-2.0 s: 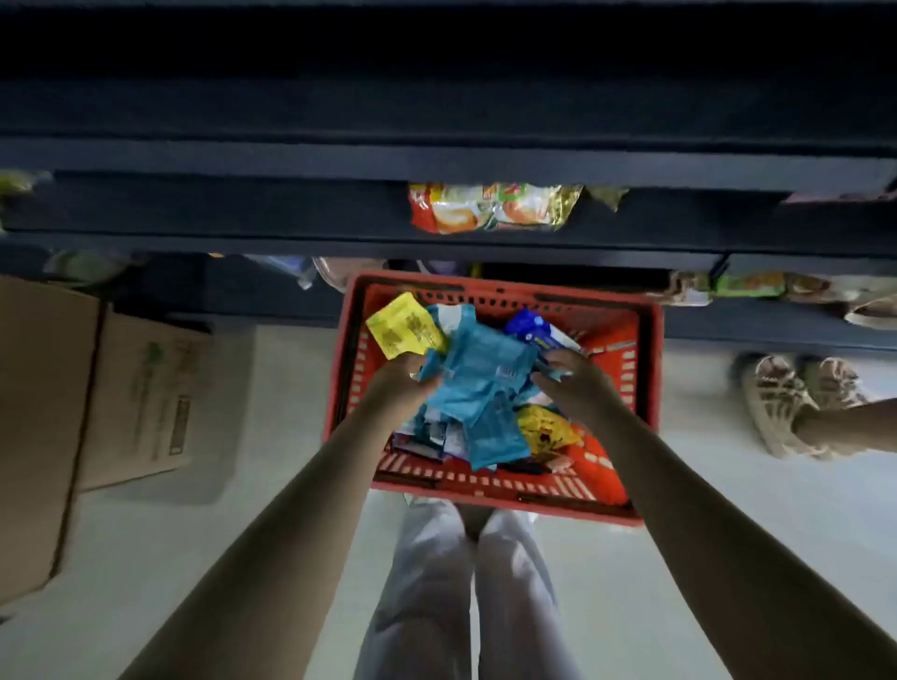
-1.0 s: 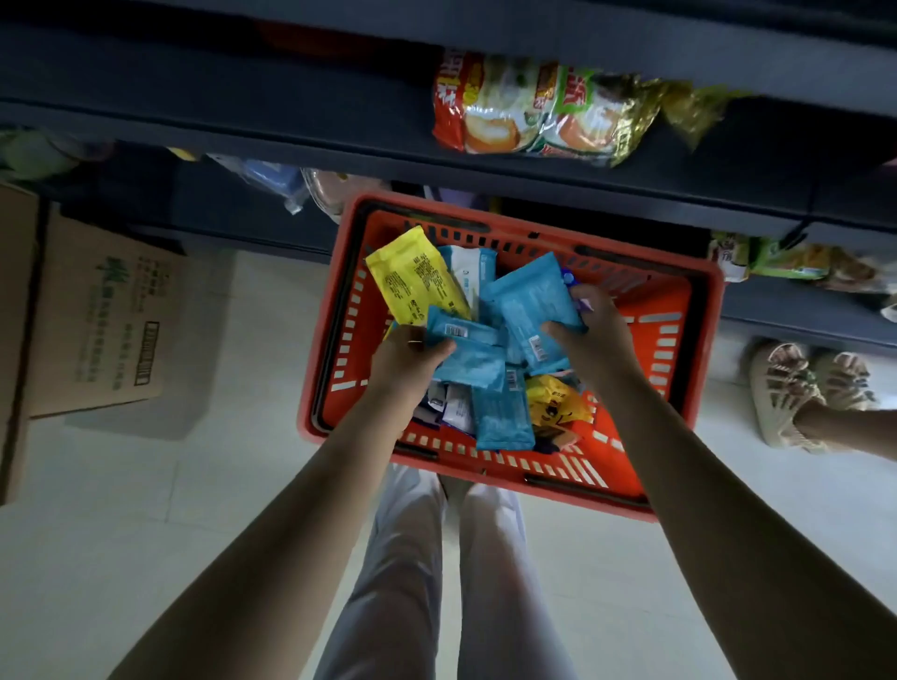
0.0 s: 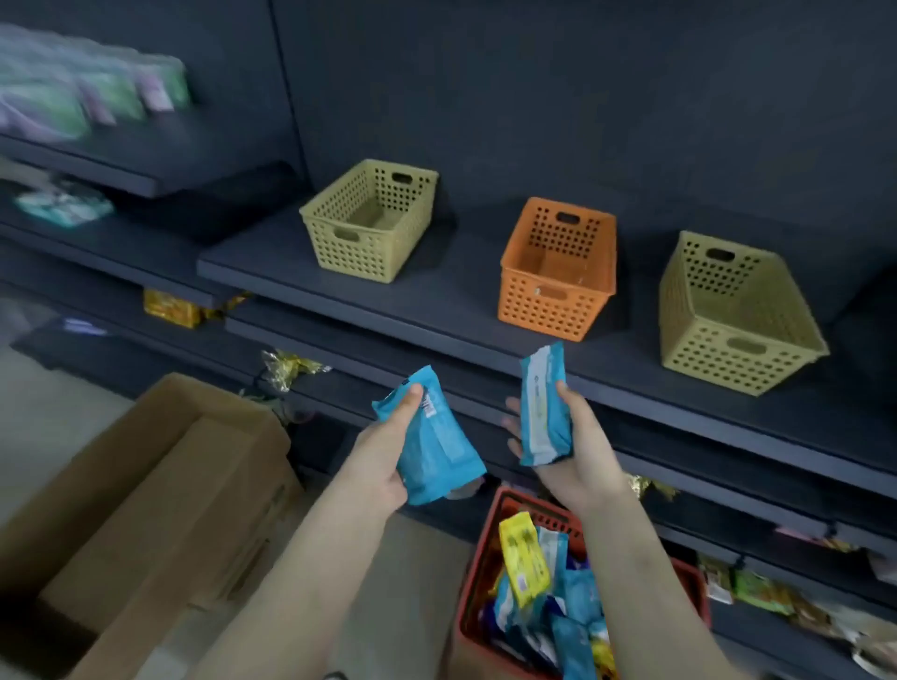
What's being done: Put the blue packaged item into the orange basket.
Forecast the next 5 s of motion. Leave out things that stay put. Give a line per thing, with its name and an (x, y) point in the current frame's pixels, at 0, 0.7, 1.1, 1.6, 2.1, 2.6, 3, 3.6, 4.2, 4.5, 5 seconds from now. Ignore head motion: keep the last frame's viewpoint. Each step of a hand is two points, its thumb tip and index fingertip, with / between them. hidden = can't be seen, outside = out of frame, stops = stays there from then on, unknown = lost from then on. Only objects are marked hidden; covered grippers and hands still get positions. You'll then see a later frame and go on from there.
light blue wipes pack: (544, 404) (522, 233) (560, 214) (556, 252) (547, 257) (541, 228) hidden hidden hidden hidden hidden
light blue wipes pack: (429, 437) (424, 231) (473, 211) (476, 210) (477, 197) (523, 199) (560, 232) (546, 251) (551, 257) stops
left hand: (427, 383)/(430, 407) (431, 198)/(450, 218) (472, 185)/(482, 196) (476, 193)/(473, 202) (475, 194)/(483, 191) (518, 179)/(520, 178) (527, 198)/(524, 189) (526, 203)/(527, 191) (506, 197)/(501, 184) (457, 208)/(468, 195) (407, 413)/(423, 402)
right hand: (552, 383)/(527, 382) (522, 244)/(532, 227) (580, 201)/(580, 207) (570, 234)/(572, 245) (558, 239)/(563, 248) (539, 190)/(539, 199) (581, 222)/(590, 224) (558, 245)/(572, 237) (562, 208)/(578, 199) (547, 220)/(566, 204) (495, 486)/(516, 473)

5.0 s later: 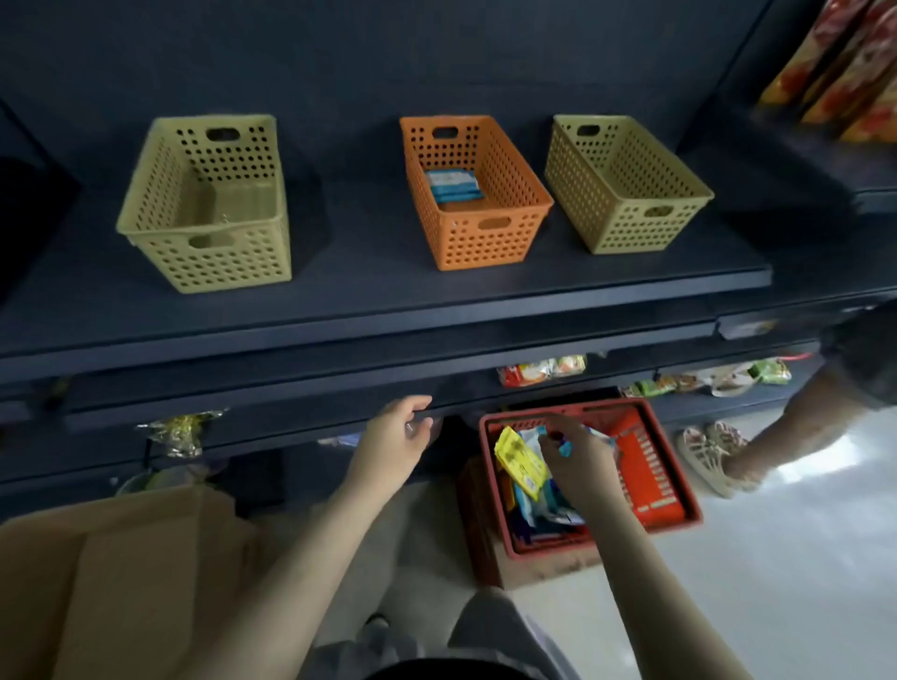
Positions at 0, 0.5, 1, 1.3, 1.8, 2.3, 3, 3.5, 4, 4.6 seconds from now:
light blue wipes pack: hidden (606, 461) (606, 461) (604, 464) (623, 456) (681, 403) (488, 307) (495, 161) (463, 189) (460, 200)
light blue wipes pack: (573, 458) (573, 458) (573, 458) (573, 461) (583, 453) (587, 425) (369, 350) (369, 219) (368, 177) (370, 172)
left hand: (427, 419)/(431, 398) (554, 490)/(545, 483) (580, 466)/(567, 467) (570, 463)/(565, 469) (579, 453)/(573, 458) (565, 412)/(568, 408) (340, 313)/(377, 312) (345, 186)/(348, 187) (353, 162)/(342, 163) (357, 159)/(350, 145)
right hand: (545, 439)/(548, 415) (669, 483)/(668, 473) (615, 464)/(615, 467) (606, 469)/(609, 472) (623, 456)/(628, 459) (681, 404)/(676, 398) (495, 300)/(482, 284) (508, 154)/(515, 140) (457, 182)/(453, 173) (455, 205)/(454, 199)

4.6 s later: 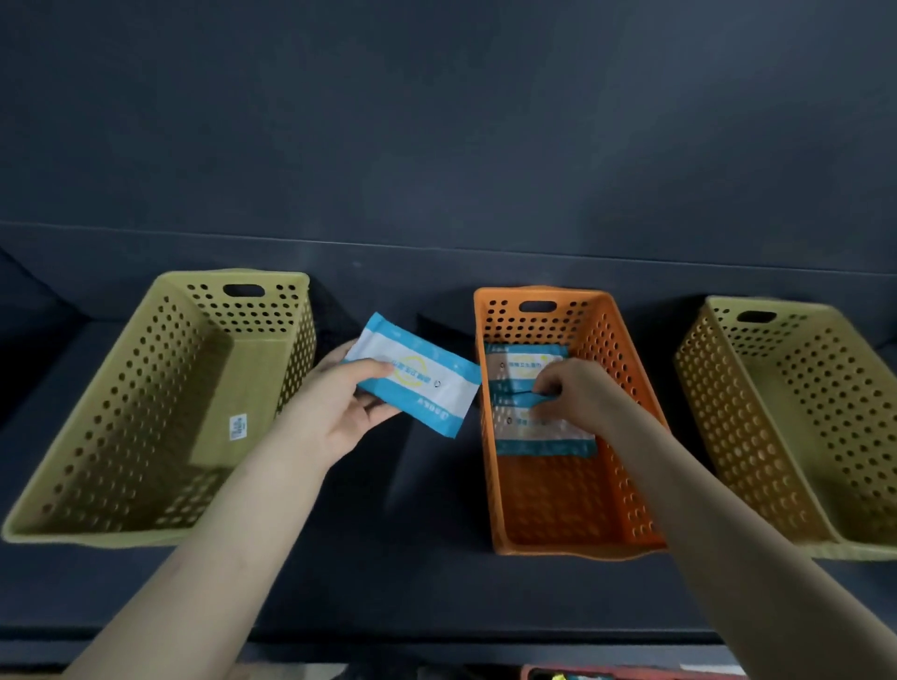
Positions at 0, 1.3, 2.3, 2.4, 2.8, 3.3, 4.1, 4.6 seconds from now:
light blue wipes pack: (413, 374) (569, 342) (524, 371) stops
left hand: (395, 369)/(391, 337) (483, 342)/(481, 320) (491, 365)/(469, 321) (480, 364)/(461, 318) (395, 653)/(411, 575) outside outside outside/(566, 679)
right hand: (532, 411)/(532, 399) (585, 344)/(596, 302) (546, 387)/(541, 357) (568, 371)/(568, 335) outside/(630, 621) outside outside outside

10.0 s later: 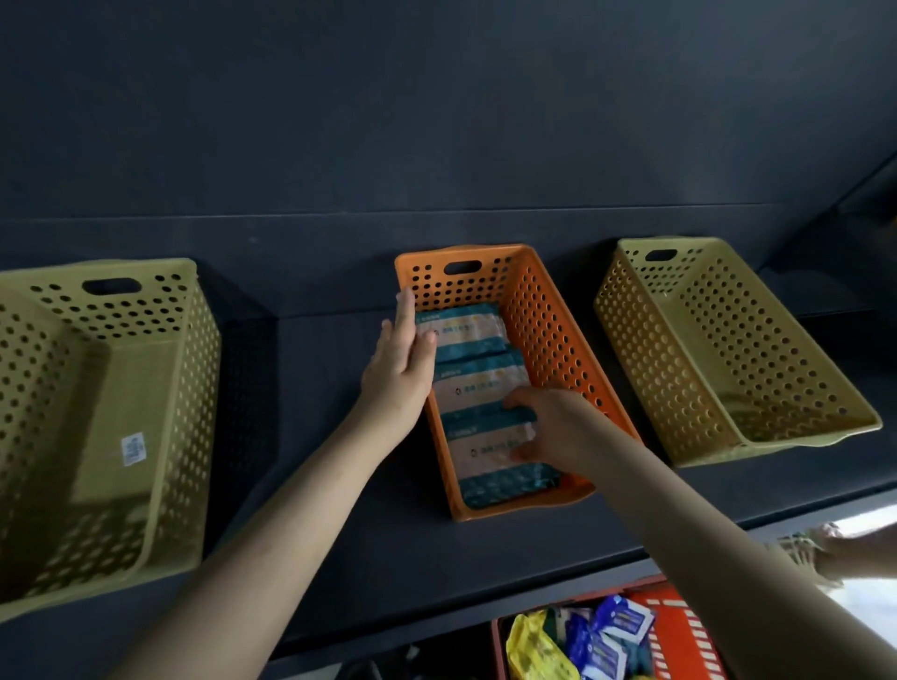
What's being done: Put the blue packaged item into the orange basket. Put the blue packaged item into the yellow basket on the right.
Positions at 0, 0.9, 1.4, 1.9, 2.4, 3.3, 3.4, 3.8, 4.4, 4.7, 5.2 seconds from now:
light blue wipes pack: (499, 453) (516, 440) stops
dark blue alcohol wipes pack: (624, 618) (624, 618) (624, 618) (624, 618) (624, 618) (622, 619) (625, 622) (715, 664) outside outside (815, 606)
dark blue alcohol wipes pack: (597, 653) (597, 653) (597, 653) (597, 653) (597, 653) (595, 654) (592, 654) outside outside outside (500, 572)
left hand: (430, 327)/(407, 285) (419, 339)/(390, 271) outside/(328, 625) outside outside (603, 659)/(572, 628) (602, 656)/(571, 631) outside/(620, 678) outside outside (453, 554)/(472, 517)
right hand: (511, 451)/(500, 401) (538, 362)/(540, 306) outside/(538, 679) outside outside (630, 626)/(645, 616) (632, 630)/(644, 624) outside/(710, 669) outside outside (844, 645)/(822, 601)

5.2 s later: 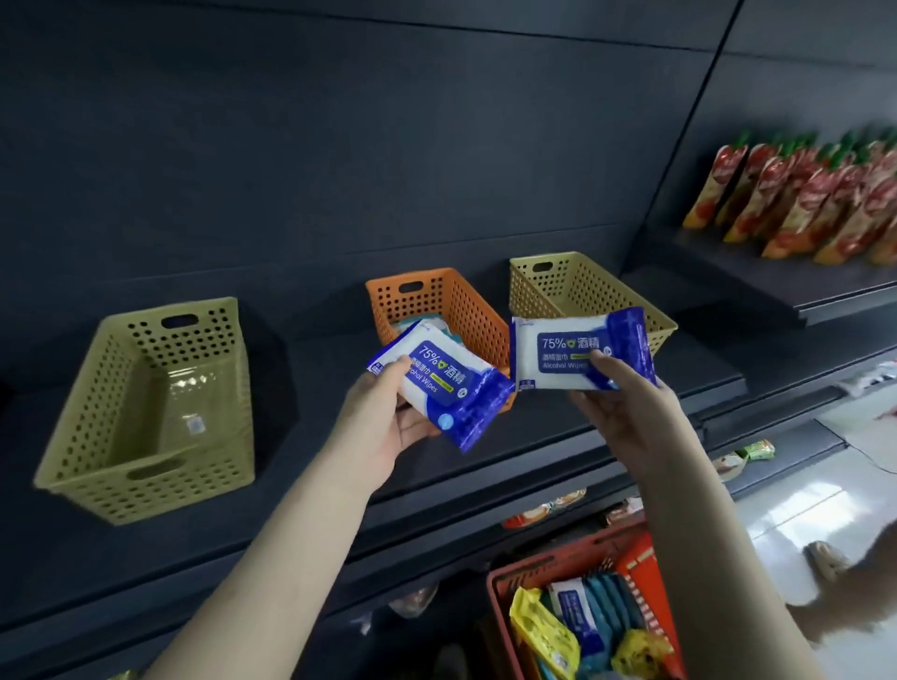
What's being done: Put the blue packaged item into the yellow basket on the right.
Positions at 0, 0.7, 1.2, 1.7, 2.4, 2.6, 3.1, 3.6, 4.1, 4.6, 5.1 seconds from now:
dark blue alcohol wipes pack: (582, 351) (570, 280) (551, 301) (553, 303) hidden hidden hidden hidden hidden hidden hidden
dark blue alcohol wipes pack: (442, 383) (485, 271) (489, 265) (506, 259) (555, 292) (544, 300) (545, 305) (562, 303) (562, 303) (562, 303) hidden
left hand: (412, 358)/(422, 353) (477, 273)/(468, 272) (477, 259)/(472, 265) (489, 257)/(486, 260) (532, 275)/(519, 276) (528, 283)/(519, 278) (529, 283)/(520, 277) (509, 278)/(511, 260) (509, 542)/(513, 510) (588, 668)/(582, 645) (591, 624)/(577, 614)
right hand: (589, 355)/(590, 354) (573, 275)/(583, 280) (552, 304)/(563, 307) (566, 280)/(570, 298) (558, 289)/(565, 281) (549, 299)/(560, 287) (551, 301)/(553, 291) (589, 272)/(594, 251) (640, 579)/(642, 541) outside/(734, 679) (664, 657)/(660, 662)

